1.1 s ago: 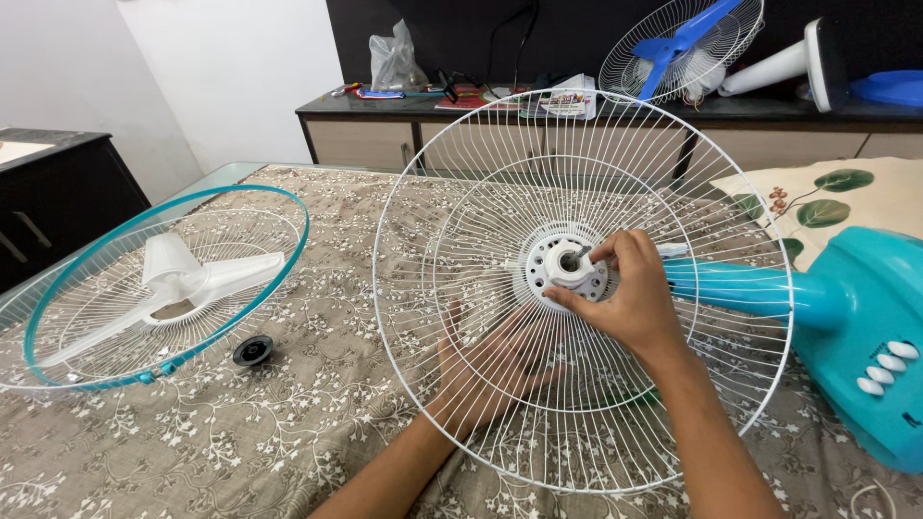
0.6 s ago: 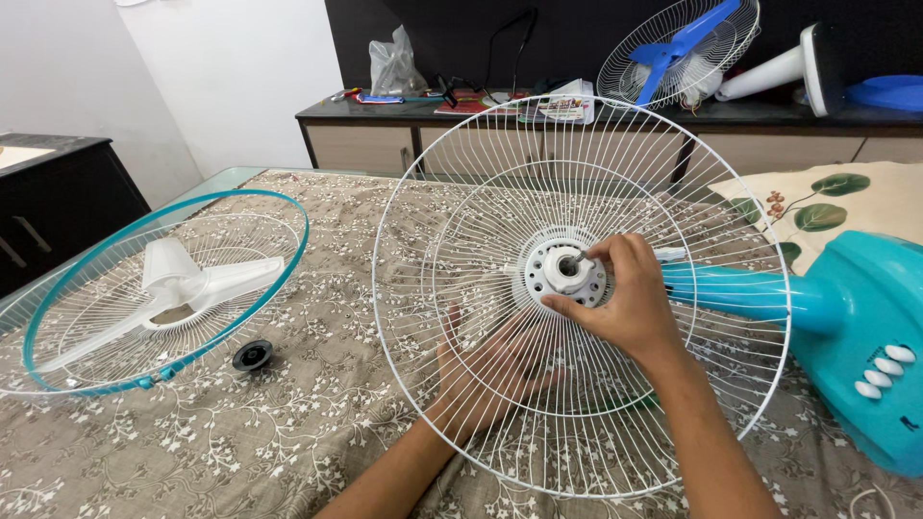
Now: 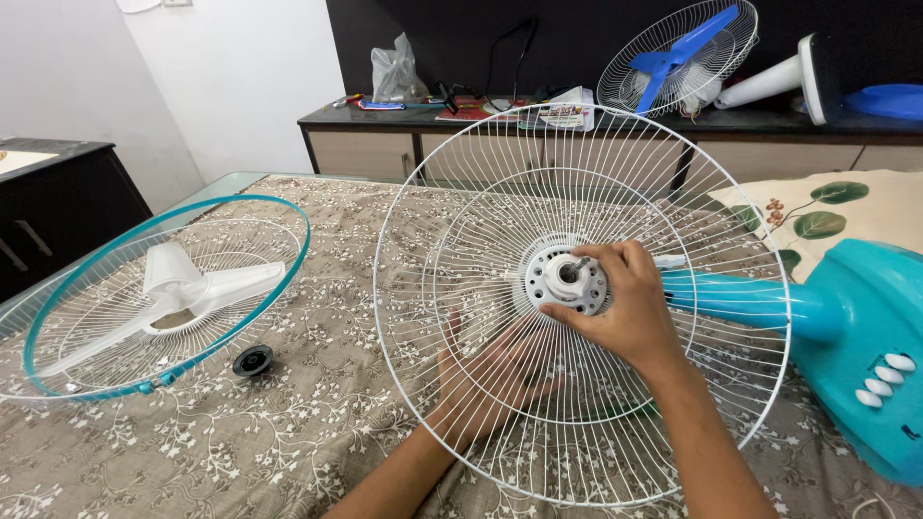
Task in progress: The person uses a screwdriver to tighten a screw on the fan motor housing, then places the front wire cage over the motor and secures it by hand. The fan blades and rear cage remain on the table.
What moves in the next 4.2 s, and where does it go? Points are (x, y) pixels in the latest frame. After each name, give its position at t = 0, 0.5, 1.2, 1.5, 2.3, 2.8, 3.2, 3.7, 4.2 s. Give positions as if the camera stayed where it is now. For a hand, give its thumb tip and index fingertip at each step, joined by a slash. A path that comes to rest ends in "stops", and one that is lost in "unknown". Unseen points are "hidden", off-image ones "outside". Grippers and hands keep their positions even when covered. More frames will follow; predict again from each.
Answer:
left hand: (446, 322)/(527, 318) (449, 311)/(529, 311) (437, 303)/(490, 300) (339, 273)/(371, 278) (515, 362)/(488, 396) (531, 364)/(502, 393) (479, 353)/(459, 372) (260, 305)/(281, 324) (418, 300)/(464, 306)
right hand: (540, 317)/(577, 258) (547, 314)/(589, 292) (548, 310)/(567, 263) (548, 310)/(567, 265) (547, 313)/(585, 264) (546, 315)/(584, 263) (546, 315)/(583, 264) (547, 312)/(583, 259) (563, 318)/(570, 266)

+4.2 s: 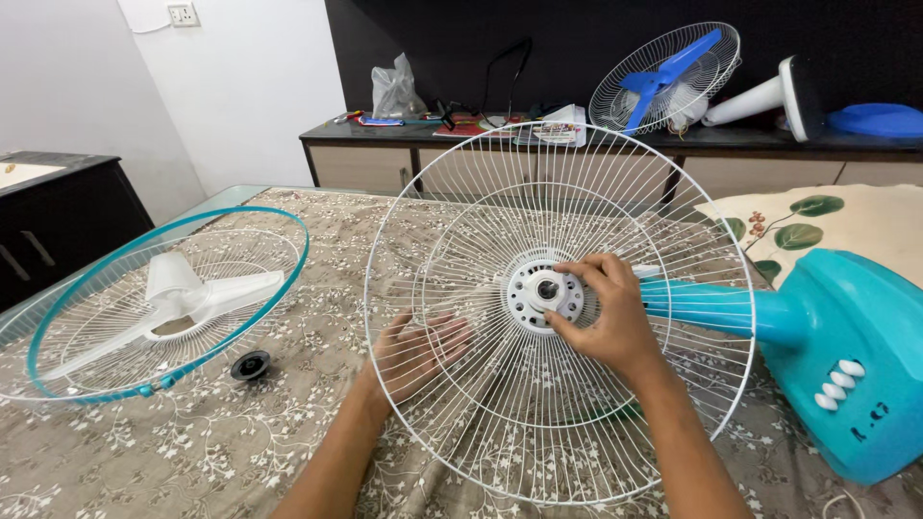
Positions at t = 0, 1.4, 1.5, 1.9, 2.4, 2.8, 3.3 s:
left hand: (411, 308)/(455, 314) (446, 318)/(508, 324) (445, 319)/(509, 325) (441, 311)/(514, 319) (434, 309)/(511, 316) (428, 308)/(509, 317) (424, 307)/(511, 316)
right hand: (548, 325)/(555, 276) (541, 310)/(570, 269) (537, 313)/(569, 278) (528, 307)/(573, 287) (543, 311)/(560, 269) (527, 307)/(569, 281) (563, 311)/(565, 264)

